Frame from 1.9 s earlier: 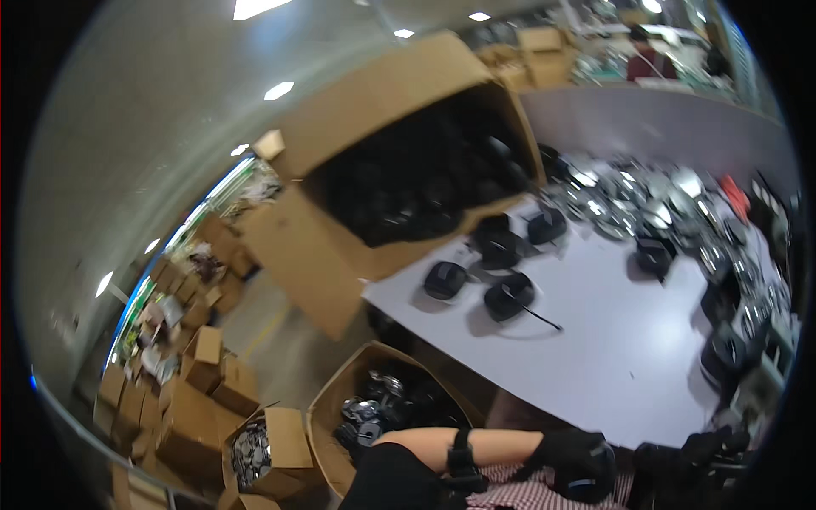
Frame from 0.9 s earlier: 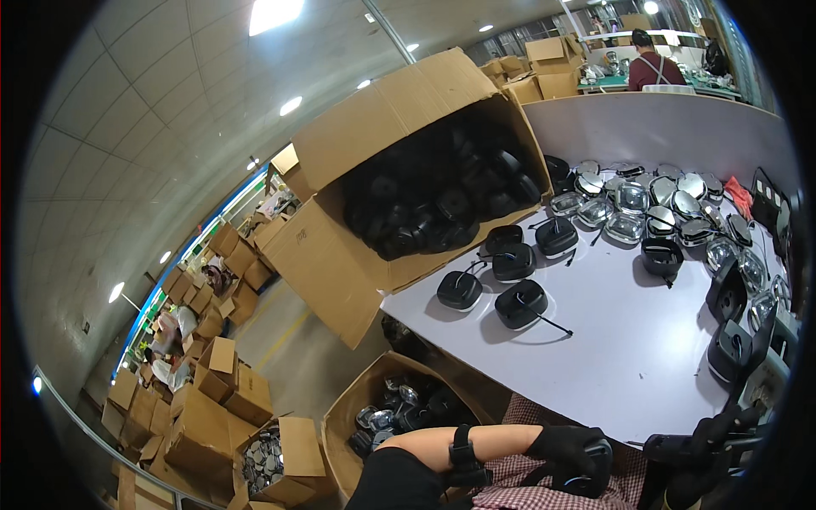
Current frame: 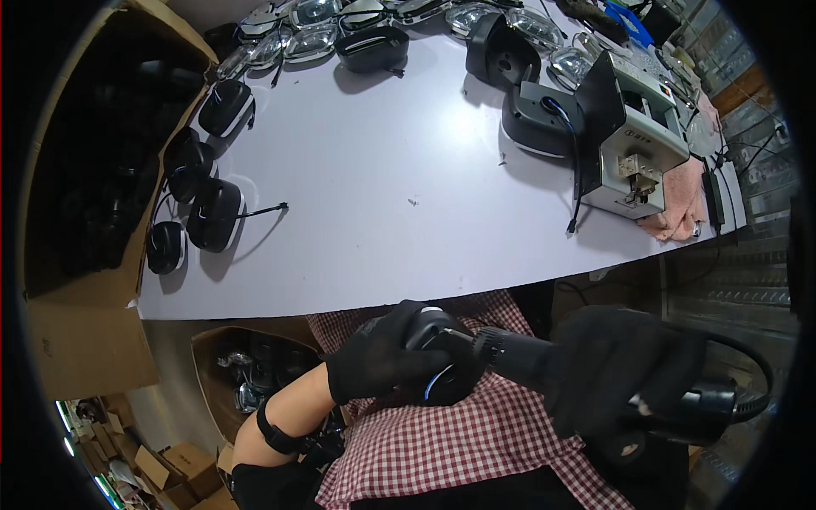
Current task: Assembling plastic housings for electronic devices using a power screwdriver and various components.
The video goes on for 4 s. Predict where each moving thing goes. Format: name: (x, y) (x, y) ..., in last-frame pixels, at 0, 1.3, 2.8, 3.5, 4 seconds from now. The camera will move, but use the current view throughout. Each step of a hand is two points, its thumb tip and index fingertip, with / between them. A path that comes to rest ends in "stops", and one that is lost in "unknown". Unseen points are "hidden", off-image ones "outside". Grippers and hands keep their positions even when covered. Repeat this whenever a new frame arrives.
black power screwdriver: (599, 380) (647, 377) (603, 377) (578, 405) (635, 393)
black plastic housing with cable: (444, 357) (462, 353) (459, 348) (464, 357) (479, 349)
left hand: (451, 359)/(444, 323) (463, 348)/(454, 302) (474, 355)/(463, 322) (478, 387)/(495, 369) (484, 379)/(476, 319)
right hand: (628, 463)/(638, 417) (662, 423)/(657, 403) (653, 427)/(645, 401) (523, 426)/(523, 409) (627, 456)/(596, 443)

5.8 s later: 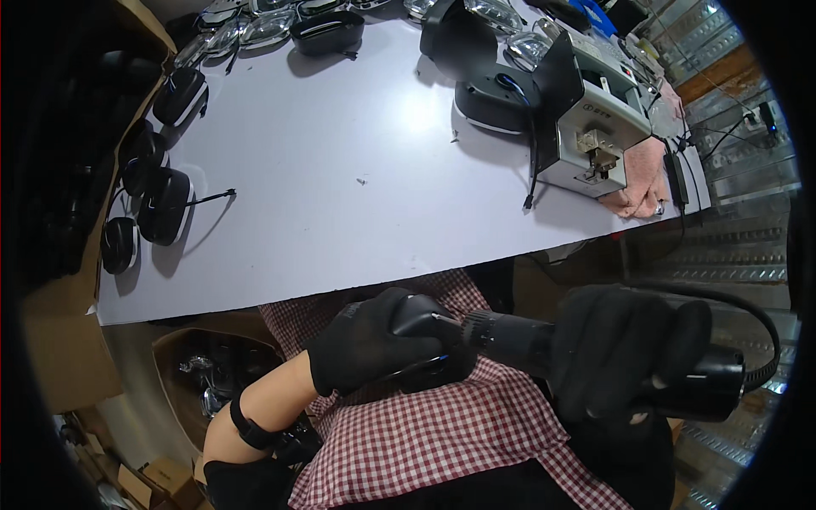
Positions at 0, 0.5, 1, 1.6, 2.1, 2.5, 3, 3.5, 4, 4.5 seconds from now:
black power screwdriver: (599, 360) (556, 389) (578, 333) (662, 262) (593, 227) (596, 228) (703, 230) (704, 173) (681, 226) (594, 374)
black plastic housing with cable: (430, 342) (427, 353) (433, 330) (377, 344) (235, 421) hidden hidden hidden hidden hidden
black plastic housing with cable: (163, 205) (163, 205) (163, 205) (163, 205) (163, 205) (163, 205) (194, 231) (412, 314) (427, 343) (419, 344)
left hand: (439, 351)/(422, 313) (444, 366)/(441, 330) (435, 347)/(423, 305) (367, 342)/(368, 307) (234, 393)/(235, 388) (171, 285)/(152, 271) (183, 238)/(199, 220) (404, 339)/(386, 283) (429, 365)/(425, 317) (426, 361)/(407, 318)
right hand: (657, 379)/(661, 360) (560, 424)/(530, 421) (560, 379)/(568, 394) (699, 245)/(692, 245) (640, 226)/(642, 185) (625, 214)/(632, 168) (732, 237)/(741, 214) (658, 146)/(682, 123) (713, 213)/(716, 185) (663, 425)/(645, 384)

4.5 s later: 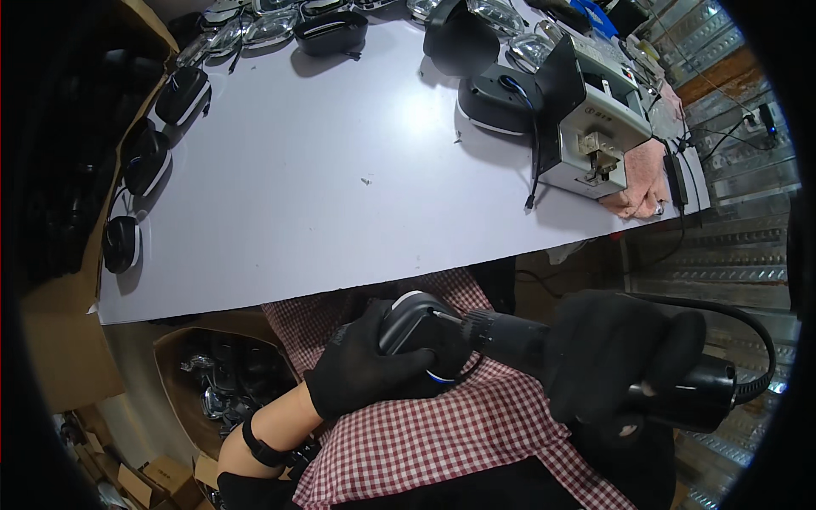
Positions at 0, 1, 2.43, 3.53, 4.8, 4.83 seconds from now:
black power screwdriver: (599, 363) (662, 335) (676, 241) (542, 398) (674, 245) (668, 267)
black plastic housing with cable: (425, 340) (412, 338) (427, 349) (425, 353) (442, 346) (444, 345)
left hand: (431, 358)/(411, 315) (418, 358)/(402, 303) (437, 350)/(429, 307) (444, 347)/(431, 318) (453, 349)/(441, 314) (453, 348)/(440, 313)
right hand: (666, 411)/(647, 373) (690, 355)/(681, 351) (714, 225)/(712, 194) (523, 440)/(511, 430) (693, 227)/(695, 208) (699, 250)/(698, 232)

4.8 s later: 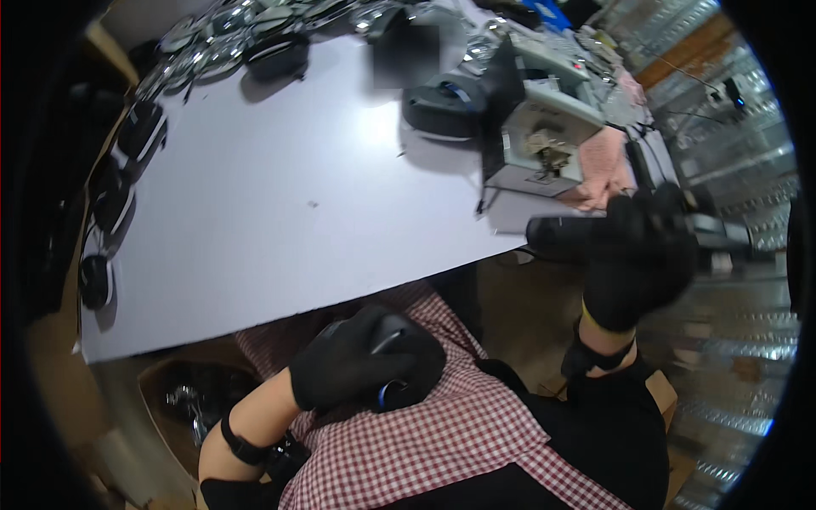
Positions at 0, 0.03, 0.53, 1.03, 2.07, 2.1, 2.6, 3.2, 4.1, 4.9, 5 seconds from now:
black power screwdriver: (637, 237) (633, 261) (557, 379) (504, 381) (531, 235) (540, 224) (460, 247) (475, 282) (483, 275) (494, 285) (492, 287)
black plastic housing with cable: (403, 361) (404, 360) (395, 363) (397, 368) (331, 372) (329, 373) (333, 366) (372, 351) (390, 354) (403, 362) (400, 362)
left hand: (413, 364)/(401, 328) (413, 363)/(400, 328) (410, 366)/(397, 331) (412, 385)/(409, 346) (306, 354)/(319, 342) (303, 355)/(317, 343) (320, 369)/(334, 320) (371, 375)/(372, 326) (392, 360)/(378, 332) (404, 381)/(387, 340) (405, 382)/(387, 340)
right hand: (657, 216)/(658, 196) (666, 240)/(664, 221) (587, 314)/(584, 347) (489, 435)/(461, 428) (645, 217)/(600, 168) (635, 202)/(602, 149) (538, 192)/(507, 146) (547, 272)/(529, 240) (517, 262)/(515, 243) (538, 277)/(538, 255) (538, 279)/(536, 256)

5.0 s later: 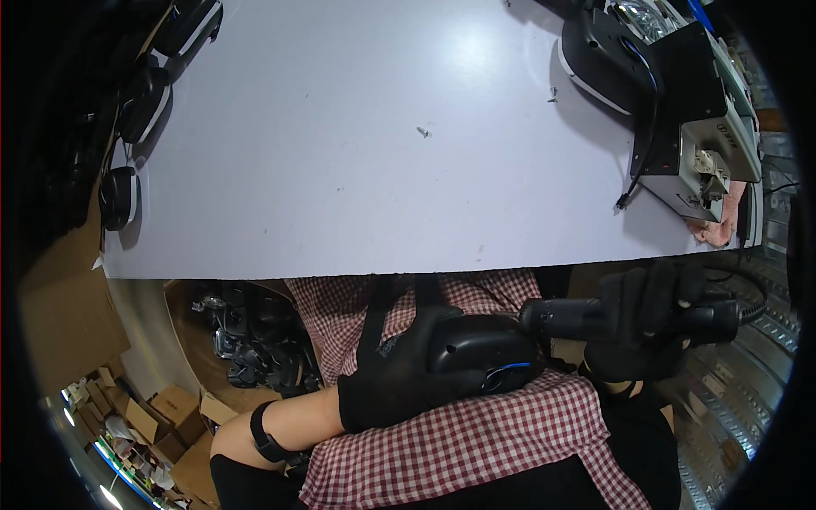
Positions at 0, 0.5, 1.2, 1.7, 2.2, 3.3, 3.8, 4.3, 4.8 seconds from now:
black power screwdriver: (627, 320) (625, 313) (784, 305) (781, 263) (663, 452) (591, 467) (713, 327) (655, 228) (737, 291)
black plastic housing with cable: (482, 353) (386, 371) (487, 344) (477, 350) (471, 348) (463, 352) (409, 320) (238, 382) hidden
left hand: (483, 382)/(469, 319) (386, 377)/(383, 324) (497, 357)/(488, 303) (486, 355)/(484, 307) (482, 355)/(464, 299) (465, 372)/(483, 323) (384, 313)/(383, 283) (226, 357)/(211, 369) (127, 175)/(140, 155)

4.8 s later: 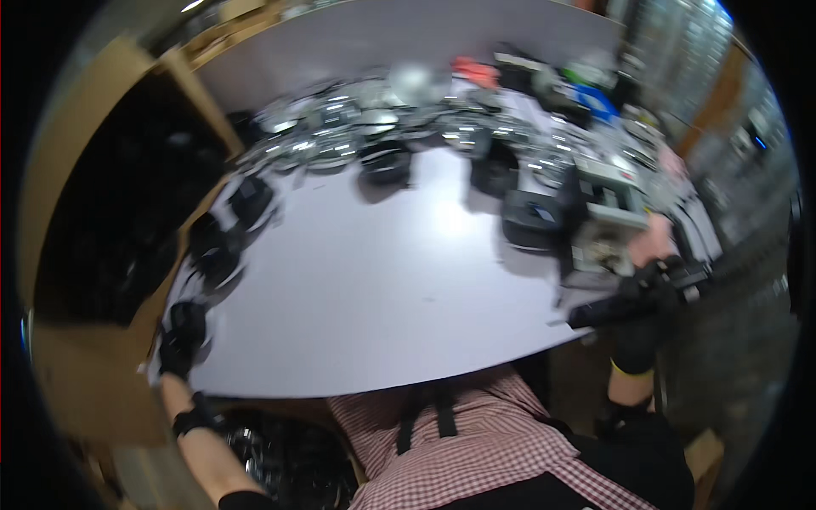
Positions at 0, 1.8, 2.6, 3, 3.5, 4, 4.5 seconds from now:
black power screwdriver: (640, 296) (663, 283) (566, 415) (555, 430) (671, 320) (668, 243) (604, 402)
black plastic housing with cable: (187, 325) (469, 416) (474, 419) (473, 420) (461, 416) (490, 415) (474, 416)
left hand: (184, 319)/(194, 307) (468, 406)/(465, 381) (486, 413)/(475, 395) (487, 426)/(483, 402) (455, 423)/(436, 379) (490, 433)/(478, 378) (486, 426)/(481, 402)
right hand: (663, 283)/(664, 256) (685, 259)/(688, 238) (587, 439)/(598, 419) (558, 469)/(541, 458) (716, 321)/(716, 296) (652, 227)/(659, 210) (606, 361)/(617, 365)

